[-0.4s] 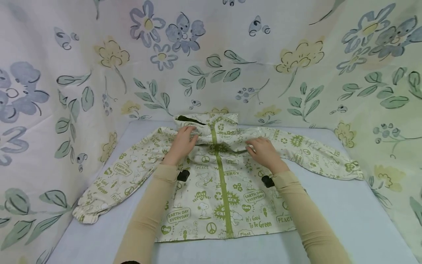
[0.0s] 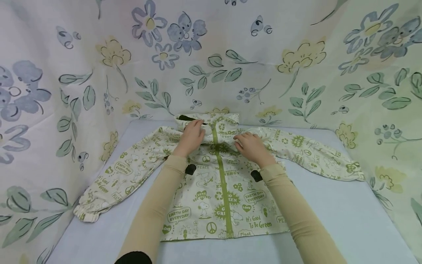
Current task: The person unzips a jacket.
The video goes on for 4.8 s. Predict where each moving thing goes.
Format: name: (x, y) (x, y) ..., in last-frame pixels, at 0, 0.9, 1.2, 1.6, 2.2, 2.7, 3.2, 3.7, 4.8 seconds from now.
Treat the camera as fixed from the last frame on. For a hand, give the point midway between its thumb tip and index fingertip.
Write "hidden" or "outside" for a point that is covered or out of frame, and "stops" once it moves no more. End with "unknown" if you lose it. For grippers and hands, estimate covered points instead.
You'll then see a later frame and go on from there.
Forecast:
left hand: (204, 125) (203, 124) (208, 128) (212, 125) (213, 125) (213, 124) (212, 124) (208, 117) (202, 110)
right hand: (234, 142) (226, 142) (225, 141) (223, 137) (216, 136) (214, 133) (218, 131) (218, 136) (217, 140)

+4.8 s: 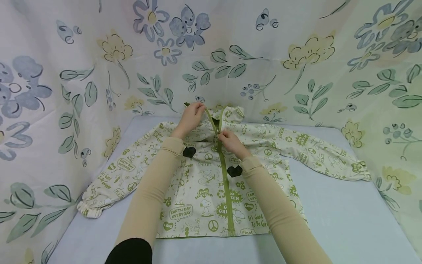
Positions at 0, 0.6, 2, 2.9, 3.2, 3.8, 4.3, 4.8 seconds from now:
left hand: (205, 107) (201, 104) (188, 95) (180, 93) (180, 95) (208, 116) (218, 133) (219, 137)
right hand: (219, 138) (221, 141) (222, 144) stops

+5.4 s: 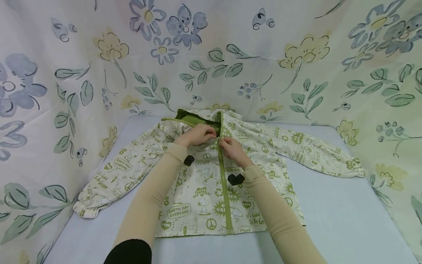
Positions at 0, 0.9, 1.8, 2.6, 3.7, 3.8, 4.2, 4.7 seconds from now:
left hand: (215, 137) (213, 133) (211, 130) (209, 128) (207, 126) stops
right hand: (221, 145) (223, 150) (223, 155) (224, 160) (224, 167) (225, 167) (225, 170) (226, 174)

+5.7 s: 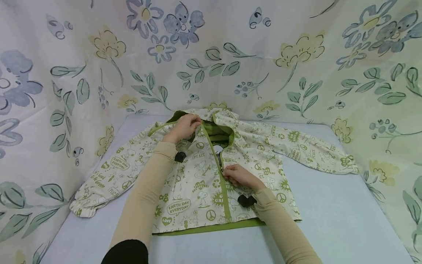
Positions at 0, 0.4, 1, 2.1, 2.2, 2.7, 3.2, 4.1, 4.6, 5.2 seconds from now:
left hand: (200, 123) (200, 125) (208, 133) (220, 160) (220, 160) (217, 162) (220, 165) (219, 158) (218, 157) (217, 155)

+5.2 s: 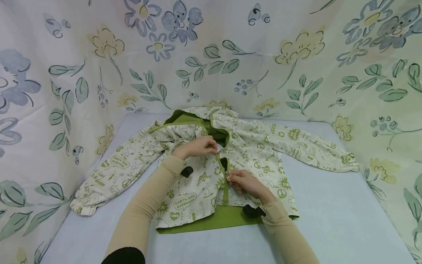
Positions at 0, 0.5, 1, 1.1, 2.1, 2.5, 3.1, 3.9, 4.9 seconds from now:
left hand: (216, 153) (215, 151) (214, 150) (214, 150) (212, 148) (212, 147) (211, 146) (210, 144) (207, 142)
right hand: (229, 183) (230, 184) (231, 185) (231, 185) (233, 188) (232, 189) (232, 191) (235, 195) (236, 201)

